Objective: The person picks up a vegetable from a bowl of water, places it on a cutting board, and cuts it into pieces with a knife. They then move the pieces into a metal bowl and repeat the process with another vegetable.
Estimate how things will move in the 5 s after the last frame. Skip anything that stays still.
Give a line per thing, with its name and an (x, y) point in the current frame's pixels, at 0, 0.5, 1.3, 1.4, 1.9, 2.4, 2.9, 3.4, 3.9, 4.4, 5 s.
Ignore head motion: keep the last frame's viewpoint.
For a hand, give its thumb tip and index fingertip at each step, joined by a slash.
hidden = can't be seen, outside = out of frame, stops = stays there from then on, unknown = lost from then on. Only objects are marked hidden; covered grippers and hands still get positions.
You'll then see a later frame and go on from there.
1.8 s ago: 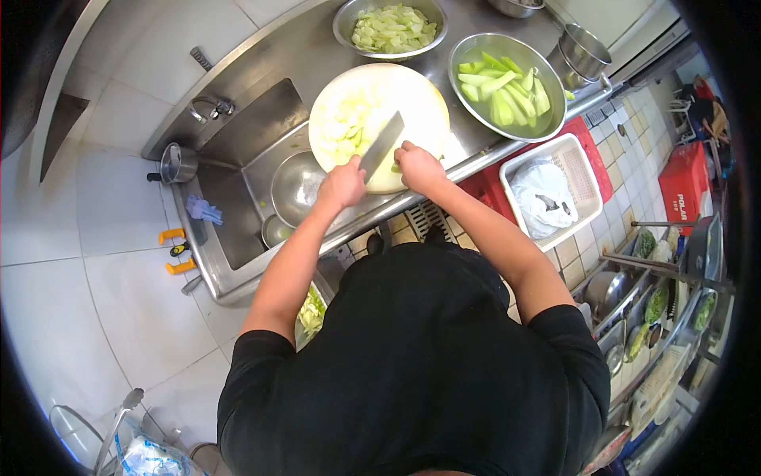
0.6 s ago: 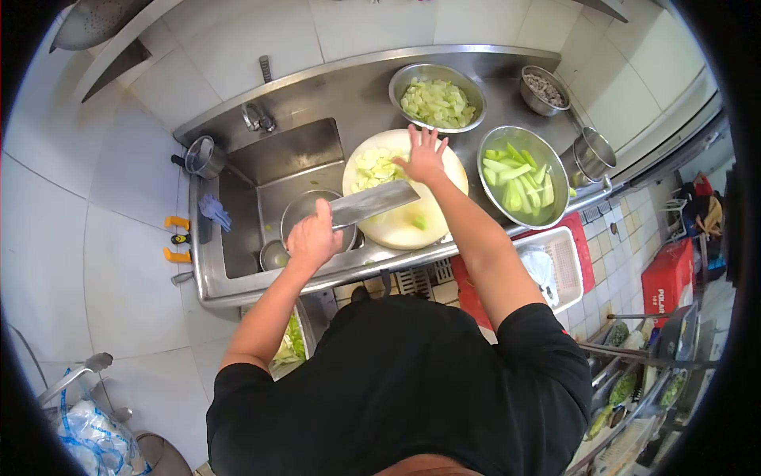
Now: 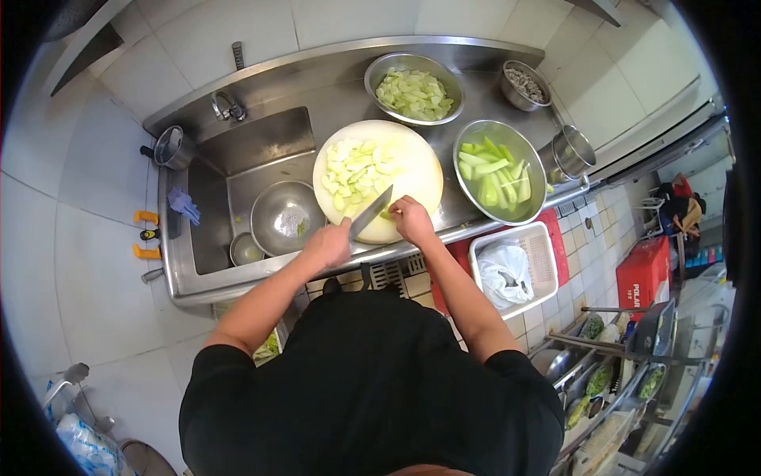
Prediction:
steel cleaver: (369, 213) (376, 210) (375, 217) (378, 214) (380, 218) (380, 222) (382, 220) (384, 221) (376, 188) (324, 185) (357, 208)
peeled green vegetable piece: (388, 213) (386, 212) (390, 215) (391, 214) (394, 216) (398, 216) (403, 215) hidden hidden hidden hidden
left hand: (341, 244)/(343, 232) (347, 248)/(348, 235) (347, 251)/(348, 240) (349, 252)/(350, 240) (358, 247)/(352, 240) (359, 247)/(352, 241) (362, 251)/(355, 246) (362, 240)/(354, 237) (348, 208)/(341, 194) (292, 202)/(280, 187) (335, 234)/(327, 226)
right hand: (393, 215)/(393, 212) (394, 211)/(392, 211) (396, 212)/(395, 212) (398, 214)/(396, 214) (397, 212)/(397, 212) (398, 214)/(398, 213) (402, 219)/(400, 219) (430, 192)/(433, 186) (402, 205)/(406, 175) (375, 204)/(362, 162) (501, 191)/(512, 186)

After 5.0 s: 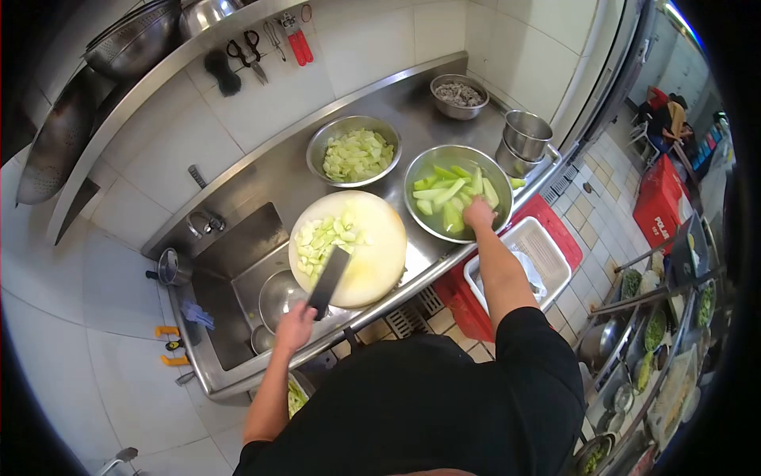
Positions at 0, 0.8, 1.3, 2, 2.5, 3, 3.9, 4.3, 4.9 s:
steel cleaver: (327, 283) (339, 251) (335, 279) (332, 284) (337, 285) (340, 285) (341, 273) (341, 284) (347, 286)
peeled green vegetable piece: (471, 219) (361, 266) (354, 275) (354, 277) (357, 278) (358, 279) stops
left hand: (314, 311)/(307, 306) (330, 277)/(325, 270) (324, 315)/(322, 302) (320, 321)/(320, 310) (325, 321)/(324, 310) (326, 318)/(326, 307) (330, 314)/(327, 303) (329, 317)/(327, 306) (336, 315)/(332, 308)
right hand: (467, 210)/(477, 200) (371, 271)/(370, 256) (363, 282)/(355, 270) (363, 274)/(355, 270) (362, 271)/(357, 268) (363, 280)/(361, 271) (370, 282)/(362, 270) stops

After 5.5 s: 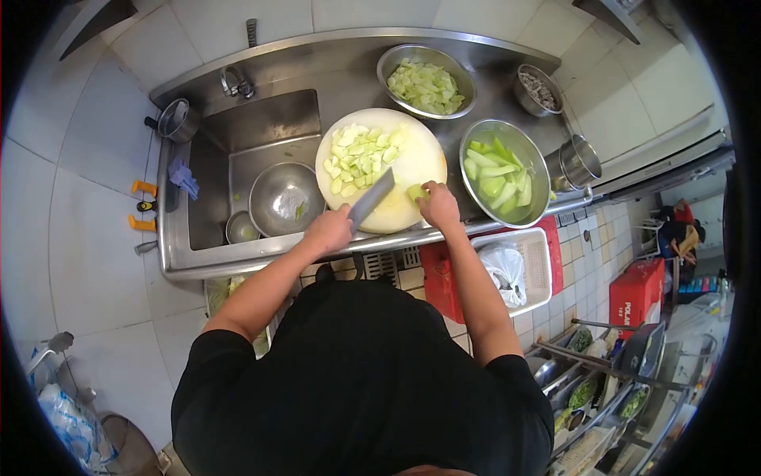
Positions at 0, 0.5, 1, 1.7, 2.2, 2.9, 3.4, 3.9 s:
steel cleaver: (370, 200) (352, 178) (357, 196) (377, 200) (380, 204) (384, 205) stops
peeled green vegetable piece: (417, 193) (424, 200) (424, 200) (400, 202) stops
left hand: (349, 222)/(344, 217) (334, 205)/(347, 186) (334, 223)/(329, 220) (346, 227)/(348, 216) (349, 232)/(349, 223) (361, 231)/(355, 224) (365, 229)/(358, 222) (363, 222)/(357, 215)
right hand: (420, 198)/(427, 188) (376, 176)/(388, 170) (424, 175)/(431, 169) (403, 207)/(403, 191) (403, 209)/(404, 193) (403, 209)/(406, 194) (403, 210)/(407, 198) (409, 211)/(408, 200)

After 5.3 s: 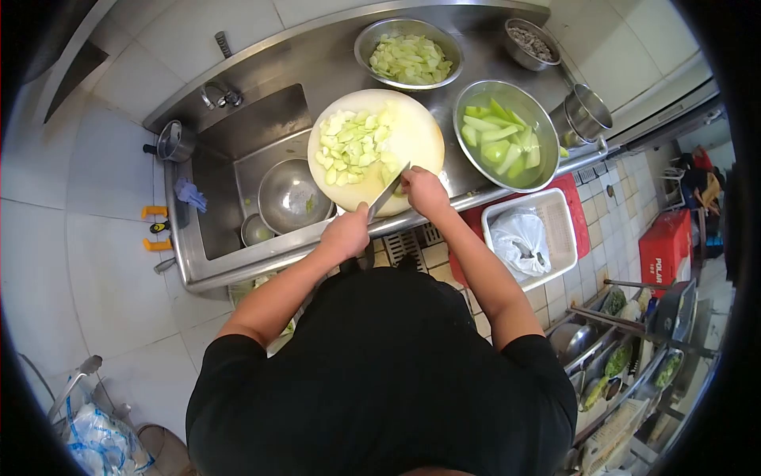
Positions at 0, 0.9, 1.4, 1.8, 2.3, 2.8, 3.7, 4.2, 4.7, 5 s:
steel cleaver: (386, 193) (388, 193) (372, 180) (369, 184) (370, 187) (372, 191) (372, 193) (370, 193) (367, 167) (339, 180)
peeled green vegetable piece: (401, 188) (408, 189) (386, 185) (388, 188) (385, 189) (385, 190) hidden hidden hidden hidden
left hand: (365, 220)/(359, 215) (368, 216)/(360, 212) (355, 204)/(349, 197) (349, 215)/(345, 207) (346, 221)/(343, 213) (352, 223)/(345, 218) (352, 219)/(345, 215) (352, 221)/(344, 217) (344, 200)/(341, 191) (325, 207)/(331, 187)
right hand: (406, 188)/(408, 185) (414, 189)/(413, 185) (390, 198)/(385, 182) (394, 191)/(393, 183) (389, 188)/(391, 186) (388, 190)/(391, 186) (387, 189)/(391, 188) (388, 190)/(391, 189) (387, 192)/(388, 187) (360, 172)/(378, 137)

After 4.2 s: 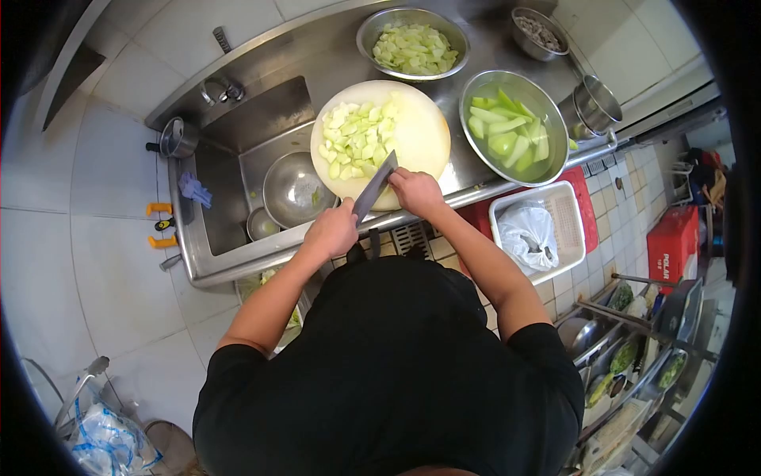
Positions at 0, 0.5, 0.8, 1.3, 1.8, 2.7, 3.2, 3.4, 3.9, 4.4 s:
steel cleaver: (373, 188) (370, 161) (341, 175) (305, 152) (340, 140) (361, 171) (386, 76) (395, 48) (350, 77) (346, 135)
heap of green vegetable slices: (358, 137) (358, 137) (358, 137) (358, 137) (367, 138) (377, 141) (398, 55) (404, 37) (413, 47) (413, 47)
handful of green vegetable slices: hidden hidden hidden hidden hidden (393, 108) (393, 108) (393, 108) (393, 108) (374, 120)
left hand: (356, 217)/(348, 212) (347, 195)/(344, 186) (328, 203)/(333, 182) (273, 184)/(276, 164) (322, 165)/(323, 159) (361, 194)/(363, 201) (390, 98)/(389, 97) (402, 65)/(398, 64) (337, 105)/(339, 108) (321, 165)/(325, 152)
right hand: (393, 185)/(396, 183) (392, 186)/(392, 181) (363, 167)/(380, 131) (371, 158)/(410, 129) (342, 165)/(393, 140) (353, 159)/(373, 135) (379, 53)/(411, 34) (382, 44)/(414, 23) (393, 37)/(402, 24) (374, 134)/(381, 114)

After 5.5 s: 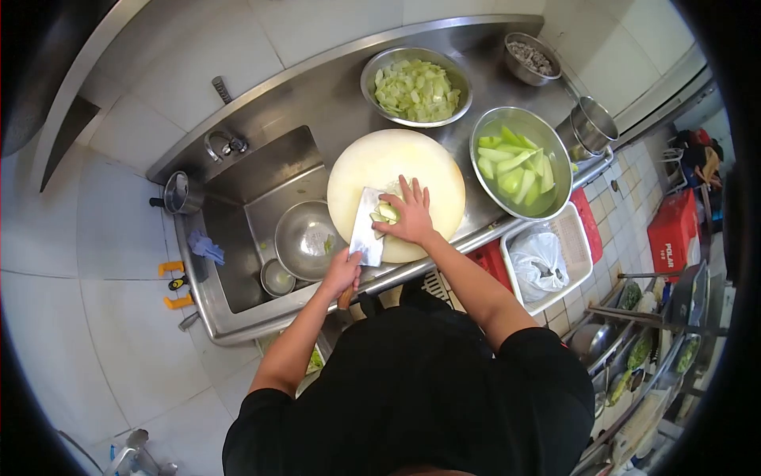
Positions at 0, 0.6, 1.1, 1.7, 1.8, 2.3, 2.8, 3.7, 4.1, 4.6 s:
steel cleaver: (367, 231) (399, 202) (402, 92) (391, 83) (383, 86) (342, 238) (350, 229) (352, 230) (358, 226) (365, 222)
handful of green vegetable slices: (388, 211) (416, 182) (422, 70) (419, 71) hidden hidden hidden hidden hidden hidden
peeled green vegetable piece: hidden hidden hidden hidden hidden hidden hidden hidden (507, 156) (506, 140)
left hand: (360, 252)/(364, 257) (401, 233)/(404, 237) (400, 117)/(396, 117) (389, 112)/(384, 112) (381, 118)/(375, 119) (340, 267)/(332, 261) (342, 261)/(337, 253) (344, 263)/(334, 256) (349, 258)/(338, 251) (355, 254)/(347, 246)
right hand: (376, 225)/(383, 196) (397, 199)/(404, 186) (403, 78)/(410, 67) (400, 62)/(403, 57) (417, 64)/(423, 57) (505, 188)/(519, 163) (509, 195)/(522, 181) (505, 198)/(530, 185) (492, 175)/(497, 155) (505, 154)/(511, 140)

